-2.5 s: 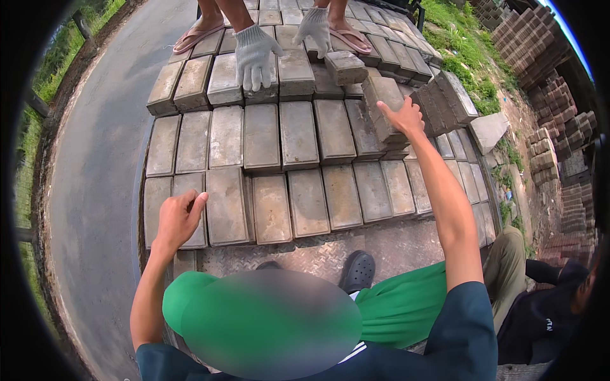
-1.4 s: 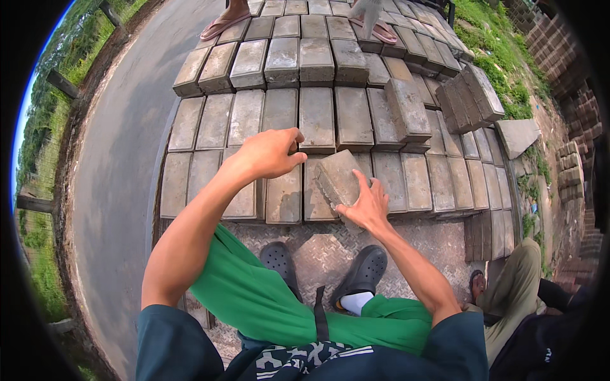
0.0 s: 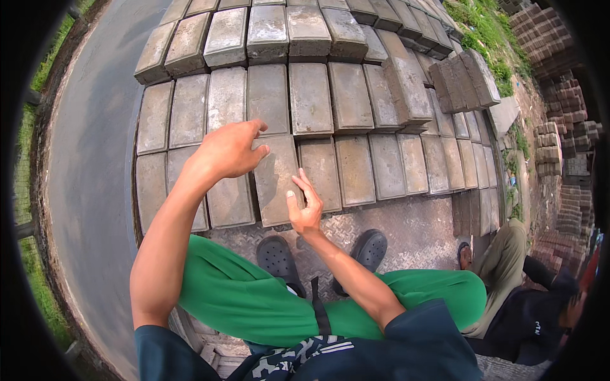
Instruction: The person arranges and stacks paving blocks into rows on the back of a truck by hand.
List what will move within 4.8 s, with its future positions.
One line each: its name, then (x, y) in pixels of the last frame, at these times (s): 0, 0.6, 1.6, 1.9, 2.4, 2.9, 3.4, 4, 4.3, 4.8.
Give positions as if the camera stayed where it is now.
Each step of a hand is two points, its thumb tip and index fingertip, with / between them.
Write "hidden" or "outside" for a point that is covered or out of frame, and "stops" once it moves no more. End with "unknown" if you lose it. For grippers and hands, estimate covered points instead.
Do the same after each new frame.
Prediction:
mottled grey paving block: (408, 92) (408, 92) (398, 137) (371, 176) (323, 185) (322, 184) (322, 175) (321, 168) (320, 169) (322, 174)
left hand: (265, 151)/(259, 130) (292, 144)/(281, 124) (302, 151)/(290, 125) (302, 134)/(294, 112) (281, 123)/(275, 104) (297, 128)/(292, 111) (297, 161)/(292, 136) (293, 222)/(301, 201) (281, 229)/(292, 206) (308, 225)/(303, 191)
right hand: (288, 197)/(295, 177) (329, 149)/(336, 138) (381, 157)/(416, 136) (357, 199)/(391, 174) (354, 194)/(355, 180) (354, 204)/(349, 188) (329, 197)/(342, 180) (305, 224)/(306, 202) (300, 224)/(300, 203) (322, 198)/(334, 179)

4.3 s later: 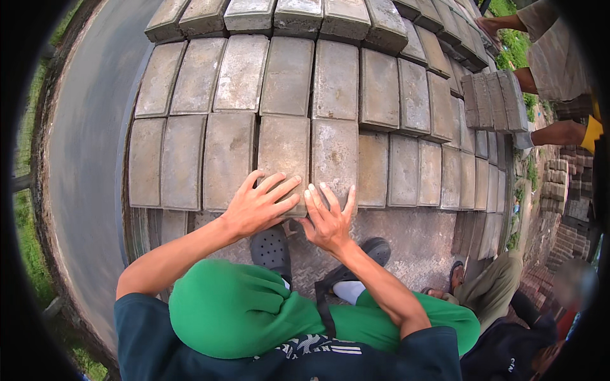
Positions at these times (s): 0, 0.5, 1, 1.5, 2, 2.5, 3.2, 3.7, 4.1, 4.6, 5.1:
tan-grey paving block: (284, 160) (337, 165) stops
mottled grey paving block: (335, 162) (335, 167) (335, 174) stops
white-stained paving block: (513, 101) (513, 101) (513, 101) (513, 101) (510, 95) (508, 95) (464, 91) (410, 36) (410, 27) (418, 24) (420, 32)
left hand: (281, 219)/(296, 198) (311, 220)/(312, 183) (330, 186)/(322, 160) (333, 156)/(341, 127) (364, 151)/(371, 98) (358, 152)/(370, 98) (359, 154)/(372, 100) unknown
right hand: (302, 217)/(306, 194) (330, 194)/(346, 175) (353, 174)/(358, 166) (491, 149)/(498, 143) (498, 108)/(517, 96) (500, 106)/(515, 90) (460, 95)/(465, 82) (423, 33)/(420, 37) (425, 27)/(420, 32) (402, 32)/(404, 29) (483, 132)/(492, 120)

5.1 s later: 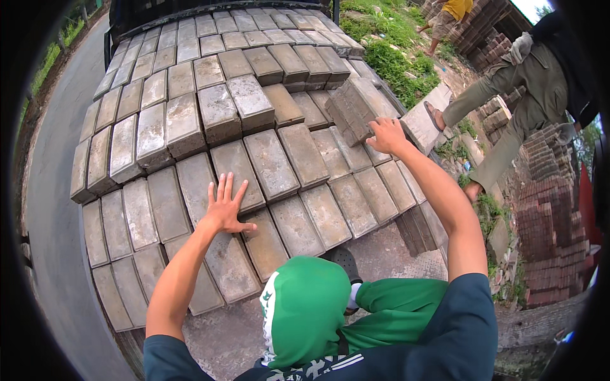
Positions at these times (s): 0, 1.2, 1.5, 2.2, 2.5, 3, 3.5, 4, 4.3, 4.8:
beige paving block: (375, 101) (363, 97) (363, 113) (286, 108) (284, 108) (277, 99) stops
right hand: (362, 141)/(367, 122) (356, 121)/(368, 92) (361, 133)/(370, 105) (277, 114)/(297, 100) (294, 104)/(298, 104) (289, 96)/(290, 96) (277, 96)/(285, 92) (270, 126)/(289, 92) (289, 121)/(294, 98) (343, 125)/(364, 105)

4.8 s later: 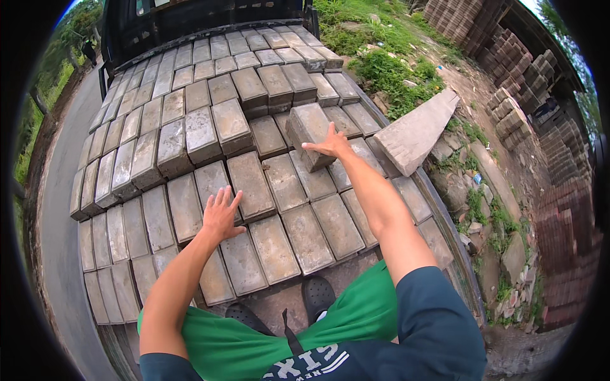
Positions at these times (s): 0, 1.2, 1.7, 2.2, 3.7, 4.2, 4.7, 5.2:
brown-grey paving block: (313, 130) (314, 172) (285, 158) (267, 126) stops
dark grey paving block: (305, 150) (305, 150) (305, 150) (305, 150) (304, 136) (308, 137) (317, 153) (298, 134)
left hand: (241, 231)/(237, 190) (259, 223)/(246, 181) (255, 218)/(233, 183) (251, 223)/(230, 190) (245, 225)/(225, 191) (250, 227)/(231, 194) (253, 222)/(234, 190) unknown
right hand: (306, 147)/(337, 122) (314, 191)/(344, 159) (285, 161)/(299, 153) (267, 116)/(281, 111) (287, 154)/(304, 123) (304, 164)/(324, 128) (315, 165)/(335, 144) (298, 138)/(317, 128)

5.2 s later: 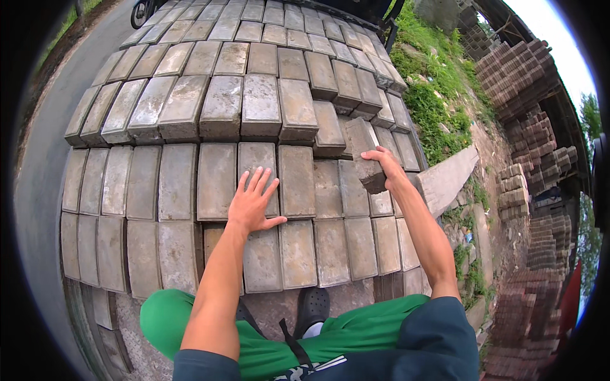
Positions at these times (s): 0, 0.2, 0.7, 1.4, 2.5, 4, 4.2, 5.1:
dark grey paving block: (366, 152) (335, 121) (342, 119) (347, 112) (338, 111) hidden hidden hidden
greenish-grey paving block: hidden hidden hidden hidden hidden (116, 338) (116, 334) (147, 350)
right hand: (363, 155)/(374, 148) (328, 126)/(348, 121) (351, 130)/(350, 128) (322, 142)/(347, 130) (318, 151)/(328, 123) (239, 314)/(231, 310) (247, 308)/(238, 302) (149, 339)/(137, 328)

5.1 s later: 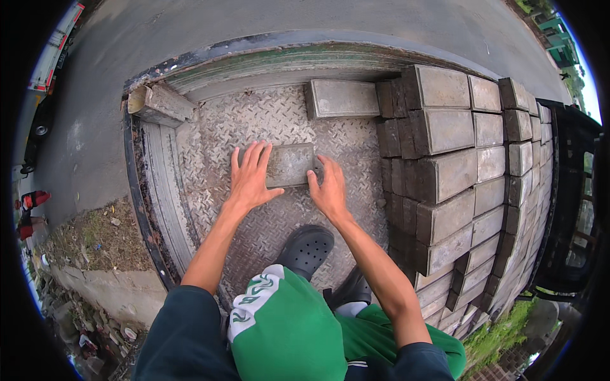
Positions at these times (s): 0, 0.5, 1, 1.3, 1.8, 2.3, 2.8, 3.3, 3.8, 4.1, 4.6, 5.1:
greenish-grey paving block: (284, 165) (255, 170) (262, 168) (266, 177) (304, 183) (334, 190) (349, 205) (347, 201) (348, 179) (344, 179) (347, 181) (364, 217)
left hand: (278, 191)/(267, 145) (224, 167)/(218, 153) (256, 193)/(232, 147) (257, 201)/(240, 152) (290, 207)/(272, 151) (331, 213)/(303, 159) (347, 238)/(330, 187) (319, 187)/(305, 179) (299, 163)/(300, 182) (316, 150)/(309, 137) (306, 177)/(296, 166) (488, 226)/(466, 178)
right hand: (310, 174)/(321, 155) (271, 176)/(278, 149) (280, 193)/(274, 148) (289, 201)/(284, 153) (318, 215)/(326, 165) (350, 197)/(351, 197) (355, 196)/(338, 194) (338, 199)/(366, 189) (326, 199)/(369, 183) (318, 209)/(361, 186) (333, 200)/(353, 187) (355, 230)/(369, 212)

